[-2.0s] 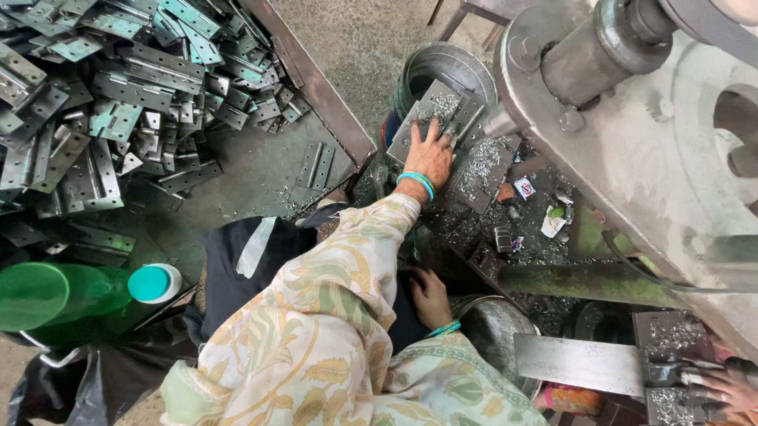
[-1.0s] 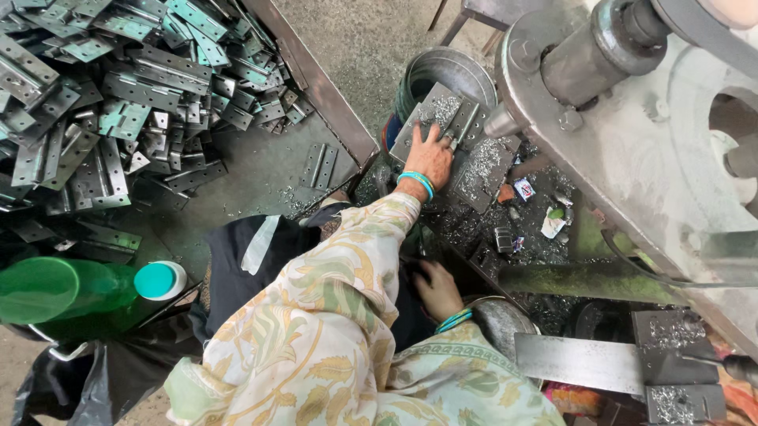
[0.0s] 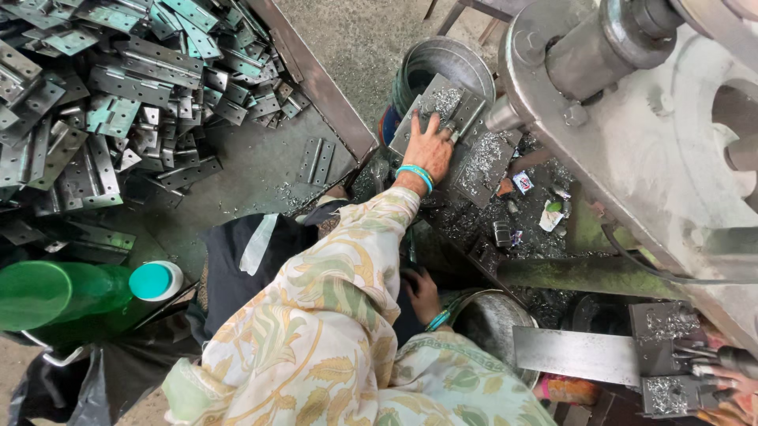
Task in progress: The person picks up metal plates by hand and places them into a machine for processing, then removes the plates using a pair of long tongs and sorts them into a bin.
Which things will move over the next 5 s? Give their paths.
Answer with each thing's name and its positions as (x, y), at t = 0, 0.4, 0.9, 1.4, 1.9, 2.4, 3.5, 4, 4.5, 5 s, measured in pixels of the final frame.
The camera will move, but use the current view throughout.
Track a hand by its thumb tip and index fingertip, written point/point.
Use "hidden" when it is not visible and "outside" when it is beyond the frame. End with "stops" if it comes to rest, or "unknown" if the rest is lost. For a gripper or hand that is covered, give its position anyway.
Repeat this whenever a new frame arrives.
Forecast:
steel hinge plate: (467, 118) (464, 118) (444, 164) (438, 174) (448, 202) (440, 177) (452, 157) (453, 145) (453, 139) (455, 131)
left hand: (446, 149)/(447, 139) (444, 154)/(442, 147) (420, 207)/(422, 197) (422, 199)/(422, 191) (429, 213)/(433, 202) (425, 167)/(428, 140) (436, 183)/(435, 174) (437, 172)/(438, 163) (436, 164)/(434, 159) (434, 167)/(437, 152)
right hand: (405, 280)/(409, 266) (412, 271)/(419, 256) (420, 268)/(421, 255) (417, 272)/(421, 258) (463, 247)/(483, 221) (451, 206)/(456, 190) (405, 287)/(404, 274) (404, 288)/(406, 272) (414, 279)/(417, 264) (412, 275)/(414, 260)

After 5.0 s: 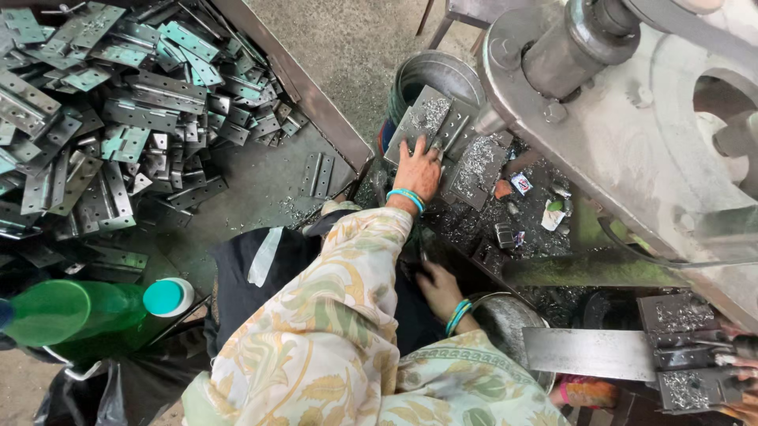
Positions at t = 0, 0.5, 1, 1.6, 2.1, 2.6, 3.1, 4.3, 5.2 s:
steel hinge plate: (316, 174) (316, 174) (322, 169) (326, 171) (327, 164) (303, 158) (277, 160) (292, 213) (432, 183)
left hand: (435, 168)/(436, 154) (439, 165)/(441, 152) (327, 172)/(311, 158) (320, 186)/(305, 166) (324, 177)/(309, 155) (297, 162)/(274, 151) (276, 170)/(249, 149) (287, 219)/(254, 182) (411, 203)/(417, 184)
right hand: (420, 274)/(422, 260) (413, 290)/(409, 274) (426, 268)/(427, 249) (424, 268)/(425, 250) (426, 271)/(428, 252) (424, 278)/(426, 259) (422, 282)/(424, 263) (413, 275)/(416, 258) (407, 286)/(415, 262)

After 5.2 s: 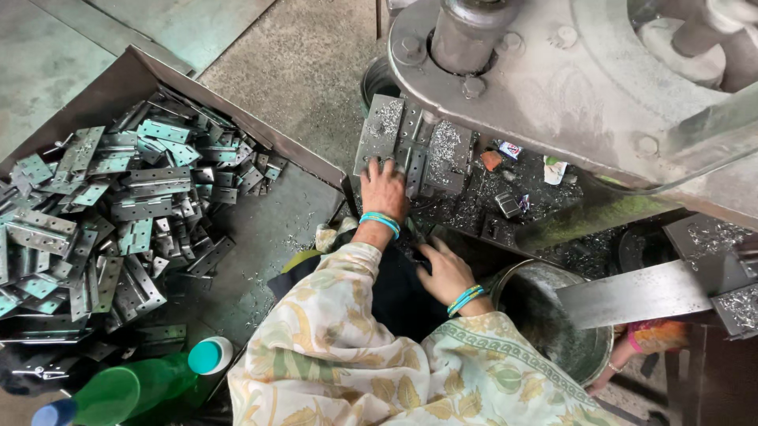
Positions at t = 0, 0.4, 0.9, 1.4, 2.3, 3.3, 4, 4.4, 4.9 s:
steel hinge plate: (410, 166) (413, 147) (415, 150) (416, 133) (419, 126) (422, 122) (415, 147) (408, 169) (425, 199)
left hand: (399, 192)/(399, 172) (407, 179)/(404, 172) (408, 183)/(406, 171) (408, 166)/(408, 158) (415, 165)/(411, 156) (416, 157)/(414, 141) (410, 181)/(407, 174) (402, 201)/(400, 187) (397, 205)/(407, 187)
right hand: (420, 270)/(420, 245) (421, 267)/(425, 236) (421, 287)/(415, 269) (425, 282)/(420, 268) (424, 280)/(419, 269) (428, 283)/(424, 266) (425, 271)/(424, 256) (424, 272)/(427, 248) (443, 230)/(461, 193)

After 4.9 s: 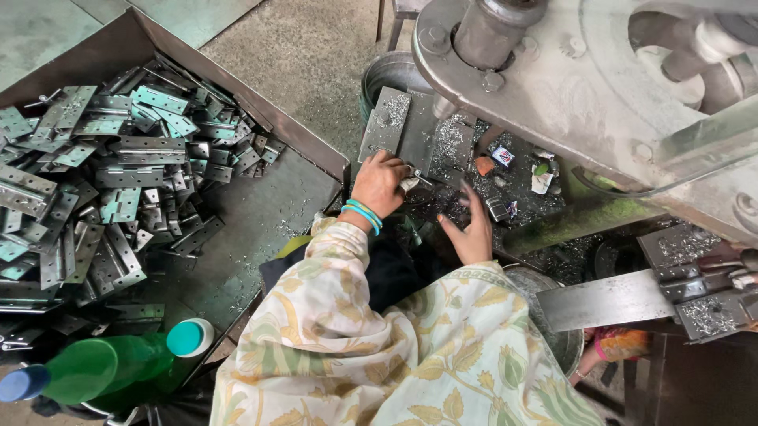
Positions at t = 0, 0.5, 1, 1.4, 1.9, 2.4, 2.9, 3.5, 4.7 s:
steel hinge plate: (424, 186) (447, 174) (488, 161) (465, 152) (460, 126) (471, 119) (480, 129) (412, 161) (417, 133)
left hand: (396, 189)/(408, 173) (394, 168)/(396, 154) (391, 165)/(397, 151) (390, 167)/(394, 151) (387, 168)/(392, 152) (387, 169)/(394, 150) (386, 169)/(392, 153) (379, 164)/(384, 147) (412, 162)/(411, 149)
right hand: (439, 218)/(460, 183) (452, 186)/(458, 172) (493, 172)/(499, 158) (470, 158)/(473, 143) (469, 139)/(472, 122) (481, 156)/(489, 126) (484, 144)/(491, 141) (413, 191)/(407, 157) (421, 262)/(430, 230)

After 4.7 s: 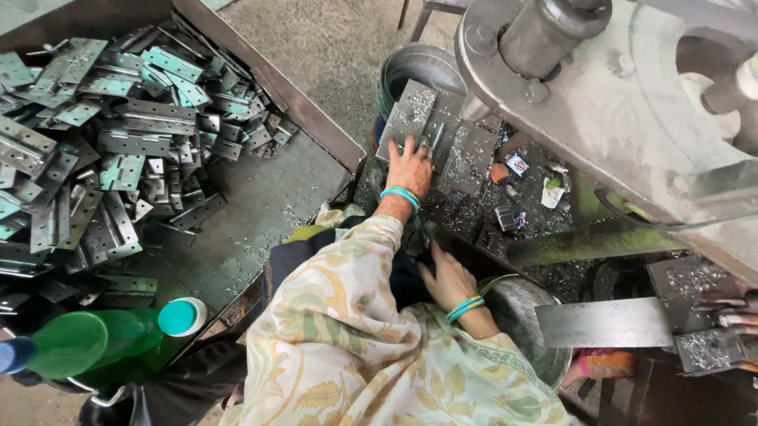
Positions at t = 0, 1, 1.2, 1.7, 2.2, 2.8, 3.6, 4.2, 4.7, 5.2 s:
steel hinge plate: (436, 141) (438, 122) (439, 122) (446, 115) (456, 128) stops
left hand: (426, 168)/(426, 156) (429, 157)/(427, 146) (429, 155)/(428, 140) (436, 153)/(434, 134) (345, 153)/(334, 136) (177, 176)/(158, 166) (185, 172)/(181, 168) (254, 222)/(242, 192) (308, 199)/(301, 161) (408, 190)/(418, 168)
right hand: (423, 270)/(436, 239) (419, 279)/(426, 248) (425, 263)/(428, 239) (421, 278)/(427, 250) (431, 266)/(437, 245) (432, 264)/(438, 243) (429, 264)/(435, 245) (438, 266)/(445, 246) (464, 267)/(483, 230) (711, 409)/(732, 383)

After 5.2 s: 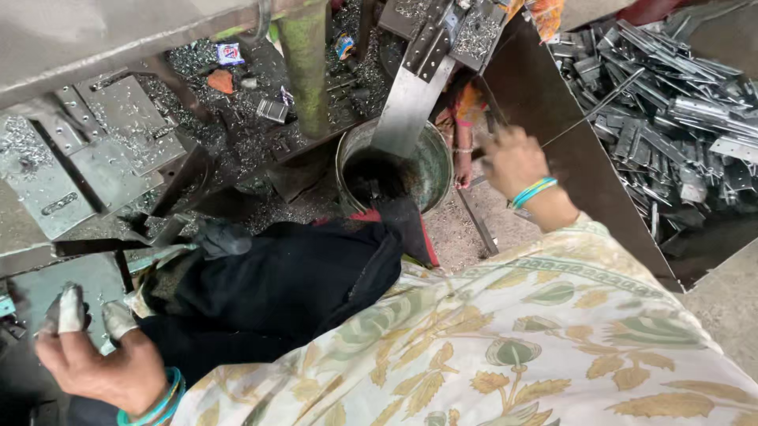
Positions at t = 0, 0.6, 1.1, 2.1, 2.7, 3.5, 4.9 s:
long hooked metal rod (tongs): (590, 115) (659, 58) (556, 164) outside outside outside outside
left hand: (110, 315)/(77, 299) (128, 314)/(98, 294) (135, 343)/(95, 332) (73, 418)/outside (57, 411)/outside (64, 404)/outside (48, 414)/outside
right hand: (490, 165)/(482, 138) (595, 140)/(594, 140) (597, 169)/(583, 163) outside outside (20, 321)/outside (106, 321)/(45, 318)

